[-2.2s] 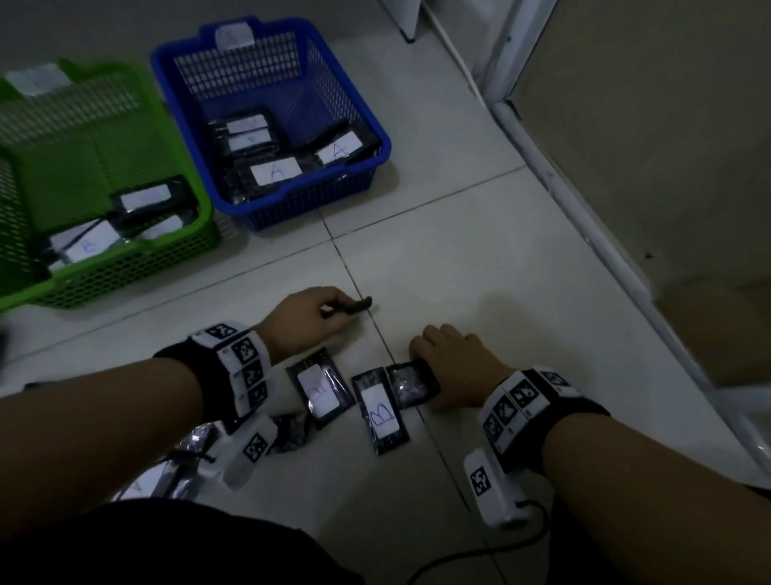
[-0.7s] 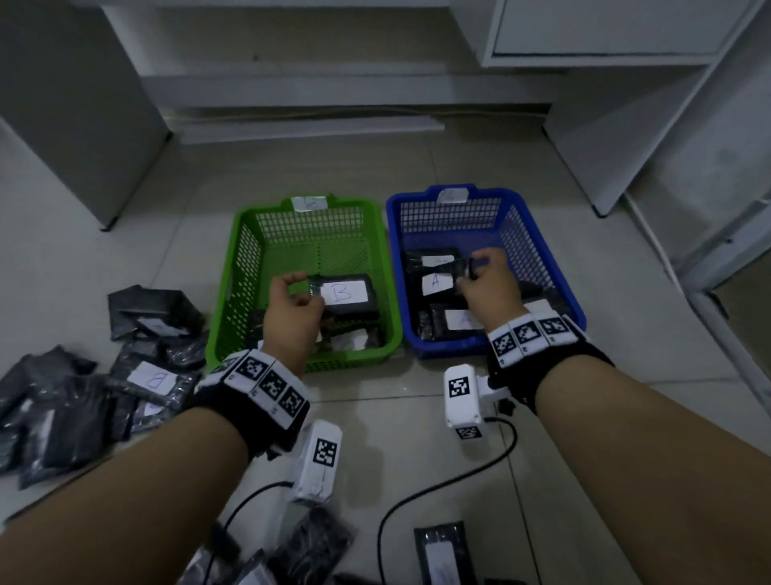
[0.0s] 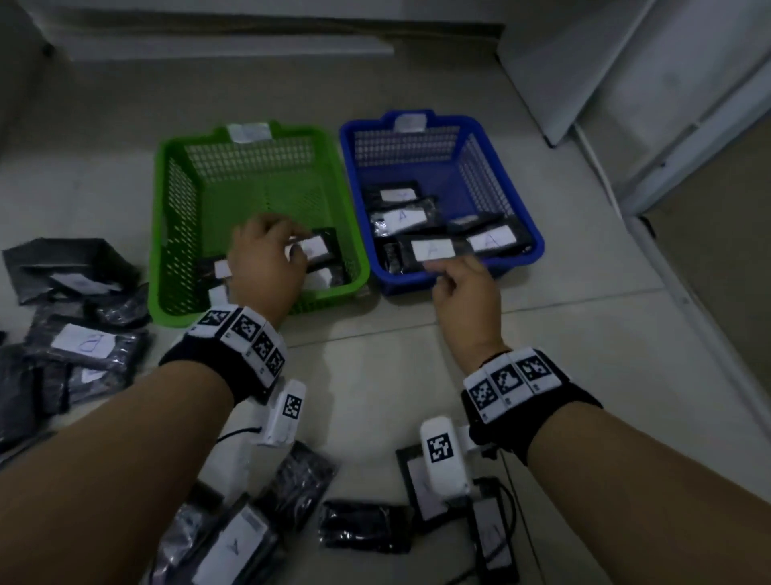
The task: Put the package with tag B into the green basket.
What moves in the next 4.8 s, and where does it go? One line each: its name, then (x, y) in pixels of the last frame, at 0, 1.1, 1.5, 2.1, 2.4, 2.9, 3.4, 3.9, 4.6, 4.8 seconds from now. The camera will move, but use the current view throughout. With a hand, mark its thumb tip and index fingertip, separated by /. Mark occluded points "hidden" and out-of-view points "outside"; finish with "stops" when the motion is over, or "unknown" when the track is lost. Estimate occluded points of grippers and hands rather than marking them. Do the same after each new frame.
black package tagged B: (422, 485) (397, 385) (259, 273) (219, 253) (230, 256) stops
black package tagged B: (492, 531) (472, 448) (357, 297) (291, 239) (295, 251) stops
black package tagged A: (229, 549) (229, 549) (229, 549) (229, 549) (229, 549) (229, 549) (240, 539) (201, 455) (211, 272) (272, 245)
small black package tagged B: (295, 482) (295, 482) (295, 482) (295, 482) (295, 482) (295, 482) (315, 490) (275, 379) (292, 264) (293, 261)
left hand: (304, 255)/(313, 245) (383, 375)/(398, 356) (230, 275)/(218, 266) (181, 257)/(193, 250) (193, 261)/(210, 247) (147, 352)/(164, 332) (271, 558)/(238, 502) (256, 450)/(175, 433) (258, 268)/(188, 249) (311, 250)/(256, 211)
right hand: (445, 289)/(429, 274) (456, 416)/(466, 400) (371, 264)/(371, 248) (319, 220)/(306, 216) (325, 249)/(305, 243) (273, 302)/(243, 294) (287, 469)/(258, 447) (260, 392)/(260, 364) (285, 258)/(286, 239) (297, 220)/(293, 225)

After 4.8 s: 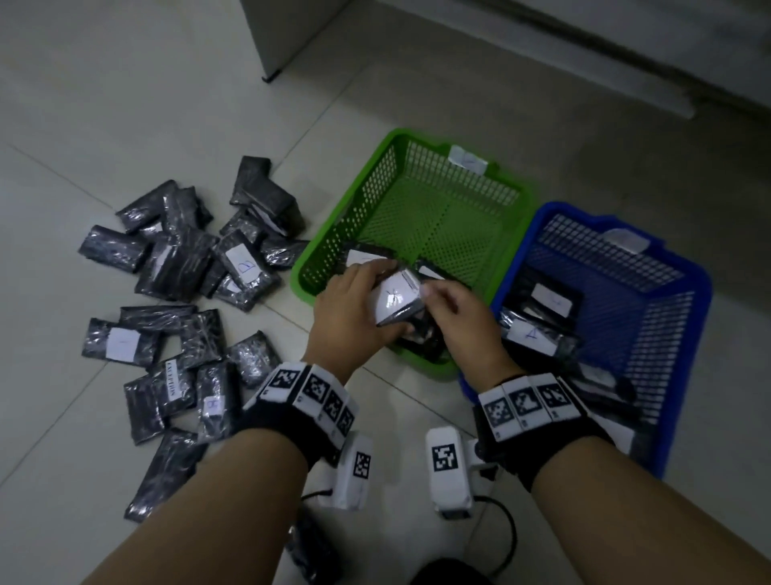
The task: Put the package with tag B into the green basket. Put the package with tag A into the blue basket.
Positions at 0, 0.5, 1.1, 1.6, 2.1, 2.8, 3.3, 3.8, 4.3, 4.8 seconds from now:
black package tagged A: (396, 296) (570, 296) (557, 298) stops
narrow black package tagged A: (311, 549) (311, 549) (311, 549) (299, 516) (338, 360) (436, 247) (574, 278) (570, 260) (563, 258) (563, 258)
small shiny package tagged B: (234, 488) (234, 488) (238, 484) (241, 481) (258, 380) (348, 278) (460, 264) (458, 248) stops
left hand: (419, 331)/(400, 268) (480, 370)/(484, 326) (288, 455)/(303, 437) (236, 511)/(244, 453) (236, 373)/(264, 377) (349, 289)/(333, 271) (443, 250)/(440, 235) (443, 259)/(442, 244) (442, 274)/(446, 260) (233, 353)/(242, 325)
right hand: (429, 294)/(425, 291) (597, 316)/(585, 308) (385, 448)/(368, 427) (293, 551)/(299, 491) (347, 345)/(331, 345) (451, 245)/(452, 241) (590, 284)/(584, 272) (582, 269)/(592, 259) (559, 282)/(555, 268) (327, 359)/(311, 326)

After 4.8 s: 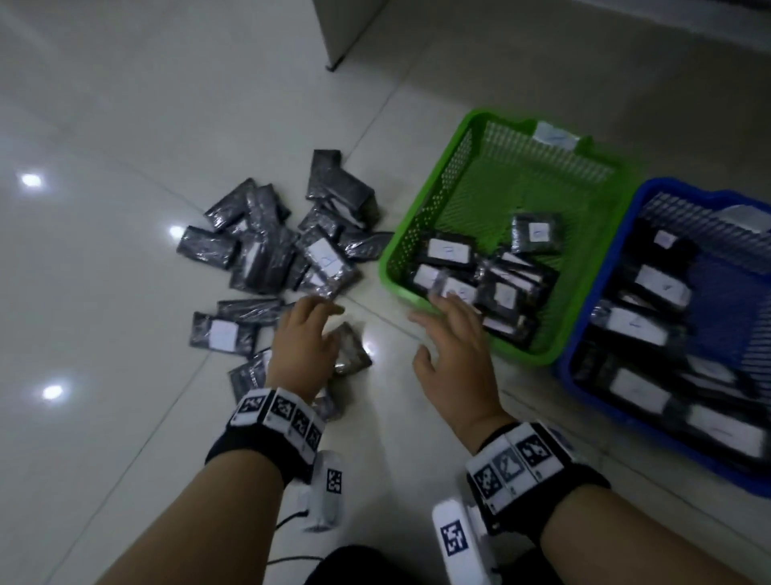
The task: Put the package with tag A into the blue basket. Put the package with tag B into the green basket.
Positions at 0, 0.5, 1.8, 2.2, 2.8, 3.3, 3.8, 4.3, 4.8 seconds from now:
narrow black package tagged B: hidden (336, 405) (427, 258) (427, 267) (427, 267) (427, 267) hidden hidden hidden
small black package tagged B: (349, 350) (339, 351) (470, 246) (482, 236) stops
black package with red B tag and printed sticker: (270, 372) (270, 372) (270, 372) (270, 372) (275, 373) (299, 350) (331, 300) (405, 271) (431, 245)
slim black package tagged B: hidden hidden (313, 360) (310, 367) (306, 375) (335, 319) (405, 258) (477, 244) (468, 236)
left hand: (327, 347)/(332, 320) (329, 400)/(308, 365) (420, 251)/(397, 243) (364, 300)/(369, 290) (280, 401)/(253, 355) (288, 355)/(278, 335) (330, 272)/(345, 276) (391, 256)/(398, 246) (417, 251)/(406, 230)
right hand: (420, 353)/(403, 321) (355, 369)/(330, 346) (490, 262)/(493, 239) (459, 289)/(448, 263) (305, 403)/(320, 357) (347, 316)/(336, 307) (423, 263)/(417, 238) (490, 252)/(489, 231) (483, 264)/(478, 243)

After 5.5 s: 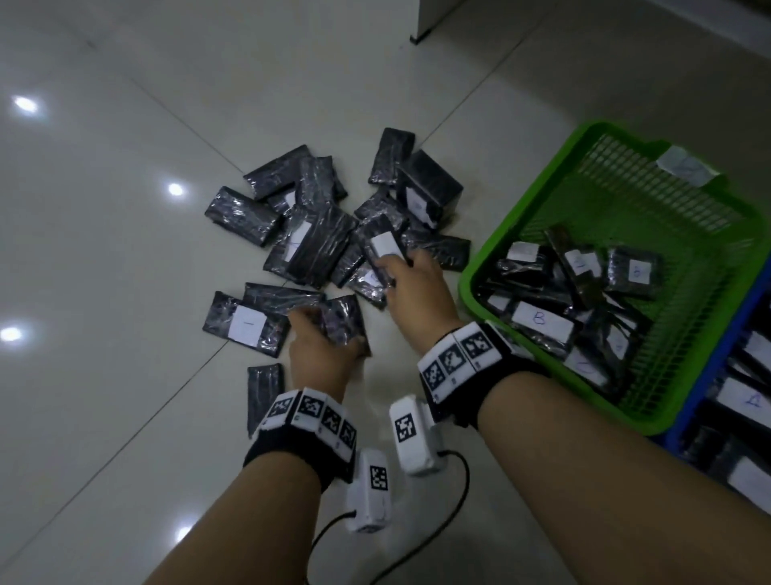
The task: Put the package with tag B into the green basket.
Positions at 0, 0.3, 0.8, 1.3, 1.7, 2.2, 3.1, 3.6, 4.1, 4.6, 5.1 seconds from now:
small shiny package tagged B: (343, 321) (337, 314) (473, 256) (559, 246) (586, 259) (585, 251) hidden hidden hidden hidden hidden
black package tagged B: (384, 246) (386, 254) (545, 227) (601, 244) (631, 235) (624, 244) hidden hidden hidden hidden hidden
small square package tagged B: (369, 283) (369, 283) (369, 283) (369, 283) (369, 283) (381, 277) (450, 233) (536, 225) (550, 235) (563, 226) (574, 208)
thick black box package tagged B: (428, 188) (428, 188) (428, 188) (428, 188) (428, 188) (428, 188) (506, 157) (622, 188) (588, 202) (592, 195) (592, 195)
left hand: (359, 341)/(320, 318) (348, 334)/(330, 332) (485, 294)/(455, 238) (550, 277)/(538, 216) (572, 287)/(556, 241) (386, 300)/(368, 270) (464, 264)/(451, 200) (537, 258)/(546, 195) (562, 264)/(563, 207) (534, 258)/(552, 217) (357, 352)/(376, 336)
right hand: (397, 287)/(380, 266) (400, 290)/(382, 270) (541, 257)/(573, 222) (601, 267)/(600, 245) (617, 276)/(616, 248) (499, 249)/(480, 227) (553, 165)/(561, 141) (645, 202)/(642, 171) (615, 214)/(606, 188) (609, 285)/(605, 241) (503, 339)/(483, 296)

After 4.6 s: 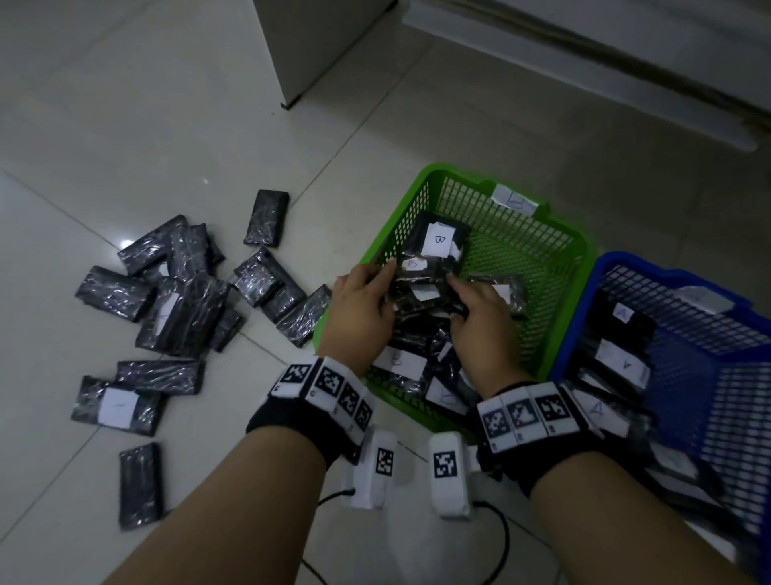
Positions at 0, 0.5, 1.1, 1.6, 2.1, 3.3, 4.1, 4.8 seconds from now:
small square package tagged B: (416, 265) (424, 248) stops
flat black package tagged B: (141, 485) (141, 485) (136, 480) (129, 480) (181, 437) (416, 364) stops
long black package tagged B: hidden hidden (153, 573) (158, 574) (285, 447) (473, 349) stops
black package tagged B: (305, 315) (305, 315) (305, 315) (305, 315) (305, 315) (305, 315) (285, 319) (327, 257)
left hand: (382, 302)/(394, 261) (209, 423)/(229, 403) (149, 508)/(115, 482) (131, 507)/(105, 509) (210, 463)/(166, 431) (405, 388)/(394, 342) (236, 311)/(263, 273) (256, 275)/(259, 266)
right hand: (461, 316)/(453, 275) (337, 392)/(315, 351) (207, 570)/(164, 545) outside/(179, 566) (336, 459)/(323, 446) (477, 381)/(476, 353) (275, 344)/(306, 286) (336, 260)/(348, 239)

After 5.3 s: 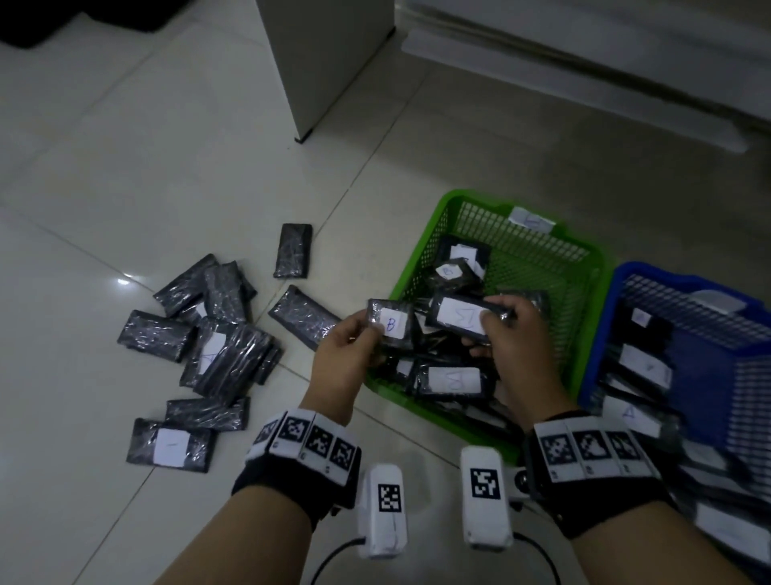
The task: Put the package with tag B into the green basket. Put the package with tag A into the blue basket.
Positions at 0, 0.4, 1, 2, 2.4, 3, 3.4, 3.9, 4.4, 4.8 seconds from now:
small square package tagged B: (390, 322) (410, 352) (403, 360) stops
black package tagged B: (467, 315) (465, 328) (454, 333) (454, 333) hidden hidden hidden hidden hidden hidden
large black package tagged B: (304, 316) (304, 316) (294, 310) (343, 289) (468, 326) stops
large black package tagged A: (210, 352) (210, 352) (213, 346) (281, 322) (386, 305) (636, 356) (621, 354) (637, 351) (637, 351) hidden
slim black wrapped package: (206, 413) (206, 413) (206, 413) (206, 413) (206, 413) (206, 413) (206, 413) (206, 413) (216, 410) (232, 390)
long black wrapped package: (239, 363) (239, 363) (239, 363) (239, 363) (239, 363) (239, 363) (239, 363) (239, 363) (291, 383) (286, 377)
left hand: (383, 330)/(385, 314) (389, 354)/(384, 343) (228, 366)/(198, 344) (269, 329)/(252, 308) (384, 327)/(371, 290) (593, 370)/(581, 333) (591, 400)/(599, 359) (382, 404)/(397, 390) (221, 455)/(221, 401) (225, 408)/(227, 400)
right hand: (485, 317)/(485, 305) (470, 336)/(478, 319) (305, 347)/(297, 326) (365, 311)/(360, 287) (493, 341)/(483, 320) (691, 373)/(687, 365) (657, 375)/(655, 381) (507, 418)/(505, 383) (295, 423)/(271, 387) (289, 406)/(279, 385)

